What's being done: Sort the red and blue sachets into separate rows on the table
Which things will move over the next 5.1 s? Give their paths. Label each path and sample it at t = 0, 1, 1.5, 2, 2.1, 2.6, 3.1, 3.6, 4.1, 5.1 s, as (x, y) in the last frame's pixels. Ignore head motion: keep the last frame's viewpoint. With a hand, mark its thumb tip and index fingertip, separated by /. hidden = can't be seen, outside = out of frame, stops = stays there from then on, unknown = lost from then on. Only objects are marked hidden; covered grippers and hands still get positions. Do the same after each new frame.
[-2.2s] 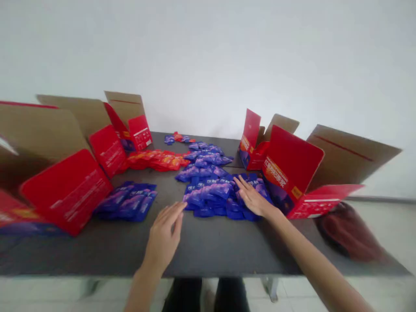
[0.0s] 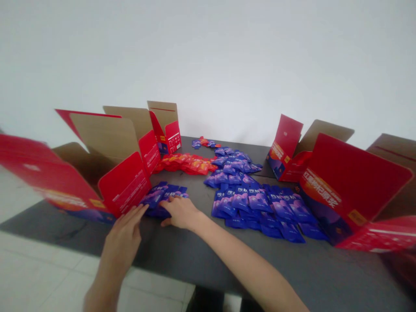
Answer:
blue sachet: (172, 197) (216, 193) (300, 168) (290, 200) (291, 201) (292, 203) (310, 205) hidden hidden hidden
blue sachet: (153, 196) (156, 195) (217, 171) (263, 195) (263, 197) (262, 197) (261, 197) (261, 197) (261, 197) hidden
left hand: (139, 220)/(148, 205) (150, 208)/(155, 202) (202, 179)/(208, 170) (267, 202)/(274, 199) (266, 208)/(274, 207) (266, 211)/(274, 210) (229, 195)/(231, 185) (207, 230)/(210, 218) (225, 237)/(237, 228) (227, 241)/(240, 230)
right hand: (159, 227)/(162, 206) (233, 207)/(217, 197) (321, 187)/(306, 171) (303, 210)/(288, 198) (298, 214)/(284, 203) (298, 215)/(291, 209) (354, 200)/(342, 194) (283, 194)/(275, 179) (278, 196)/(273, 191) (234, 166)/(232, 164)

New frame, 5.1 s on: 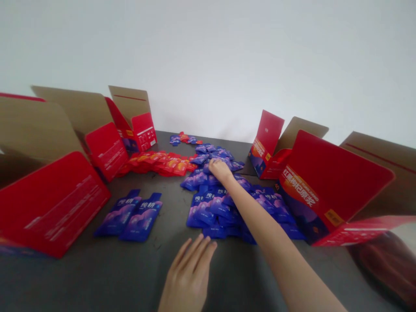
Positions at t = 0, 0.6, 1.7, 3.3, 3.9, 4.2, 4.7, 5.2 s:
blue sachet: (142, 218) (142, 218) (241, 148) hidden hidden hidden hidden hidden
blue sachet: (119, 216) (119, 216) (188, 168) hidden hidden hidden hidden hidden
blue sachet: hidden hidden hidden hidden (198, 205) (218, 211) (228, 209) (248, 186)
left hand: (202, 260)/(218, 244) (110, 258)/(113, 234) (174, 182)/(181, 172) (170, 211)/(180, 200) (189, 215)/(191, 200) (217, 238)/(224, 221) (234, 228)/(236, 219) (238, 192)/(241, 189)
right hand: (214, 165)/(213, 163) (160, 232)/(156, 211) (259, 166)/(244, 153) unknown

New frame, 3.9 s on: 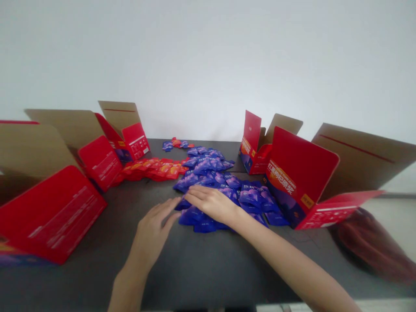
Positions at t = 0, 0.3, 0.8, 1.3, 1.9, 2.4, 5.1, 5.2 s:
blue sachet: (185, 203) (199, 205) (209, 202) (226, 181) (224, 191) hidden hidden hidden
left hand: (178, 212)/(180, 200) (199, 228)/(205, 213) (213, 217)/(217, 210) (217, 187)/(221, 185) (232, 202)/(230, 201) (242, 195)/(239, 186) unknown
right hand: (192, 203)/(187, 201) (216, 213)/(205, 207) (227, 214)/(216, 207) (273, 197)/(256, 184) (296, 213)/(285, 200) (246, 189)/(243, 194) (165, 173)/(163, 173) (163, 177)/(161, 175)

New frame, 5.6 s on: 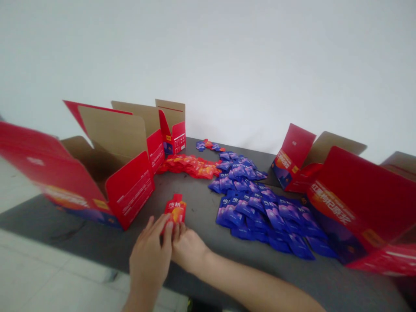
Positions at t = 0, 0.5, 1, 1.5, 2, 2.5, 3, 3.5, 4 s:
red sachet: hidden hidden (205, 172) (205, 169) (191, 215) stops
red sachet: hidden hidden hidden hidden hidden hidden (210, 170) (207, 172) (212, 161)
left hand: (170, 223)/(171, 216) (186, 208)/(183, 194) (186, 211)/(185, 198) (184, 208)/(185, 198) (186, 206)/(183, 196) (194, 215)/(186, 197) stops
right hand: (168, 242)/(166, 225) (192, 212)/(189, 215) (208, 182)/(207, 174) (209, 174)/(205, 167) (190, 237)/(187, 224) (212, 182)/(209, 179) (214, 171)/(214, 170) (214, 174)/(211, 174) (223, 161)/(220, 160)

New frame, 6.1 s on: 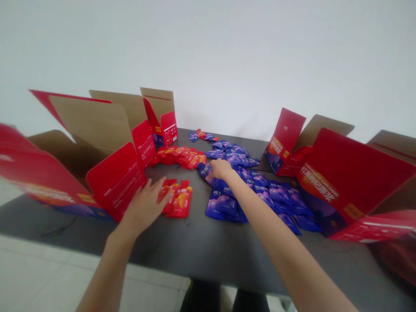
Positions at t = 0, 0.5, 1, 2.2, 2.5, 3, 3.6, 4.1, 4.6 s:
blue sachet: (207, 171) (216, 156) (240, 156) hidden hidden hidden hidden hidden hidden
blue sachet: hidden hidden hidden (234, 151) (268, 173) (270, 189) hidden hidden hidden
red sachet: hidden hidden hidden hidden hidden hidden hidden (169, 152) (180, 149)
left hand: (170, 192)/(166, 178) (177, 206)/(178, 193) (183, 201)/(184, 188) (214, 221)/(222, 208) (220, 218)/(226, 207) (219, 214)/(227, 201) (212, 224)/(224, 218) (175, 219)/(178, 205) (149, 215)/(158, 204)
right hand: (208, 177)/(211, 166) (216, 163)/(222, 160) (238, 149)/(243, 152) (237, 147)/(227, 146) (278, 176)/(264, 172) (278, 186)/(268, 173) (201, 160)/(197, 154) (173, 153)/(172, 153) (181, 149)/(177, 146)

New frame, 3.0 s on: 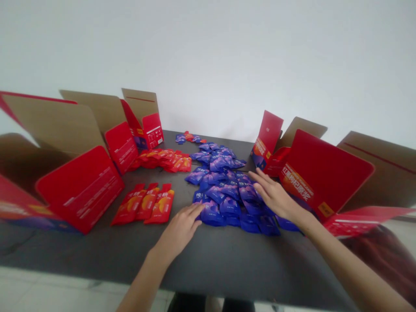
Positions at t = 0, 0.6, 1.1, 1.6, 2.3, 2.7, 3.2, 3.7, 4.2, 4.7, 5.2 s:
red sachet: hidden hidden (150, 156) (158, 152) (140, 198) (143, 202) (143, 198) stops
red sachet: hidden hidden hidden hidden hidden hidden (168, 160) (166, 160) (160, 201) (159, 204) (161, 199)
left hand: (198, 218)/(206, 204) (186, 230)/(198, 223) (149, 227)/(152, 212) (121, 224)/(133, 212) (124, 212)/(130, 202) (132, 207)/(134, 197) (143, 213)/(146, 200) (143, 212)/(147, 200) (144, 211)/(146, 200) (147, 219)/(146, 198) (144, 221)/(145, 200)
right hand: (256, 187)/(248, 174) (181, 163)/(178, 157) (153, 157)/(154, 157) (158, 152)/(154, 150) (134, 221)/(131, 215) (151, 181)/(148, 181) (168, 157)/(165, 158) (165, 168)/(161, 164) (147, 227)/(144, 220) (165, 209)/(163, 194) (154, 221)/(155, 211)

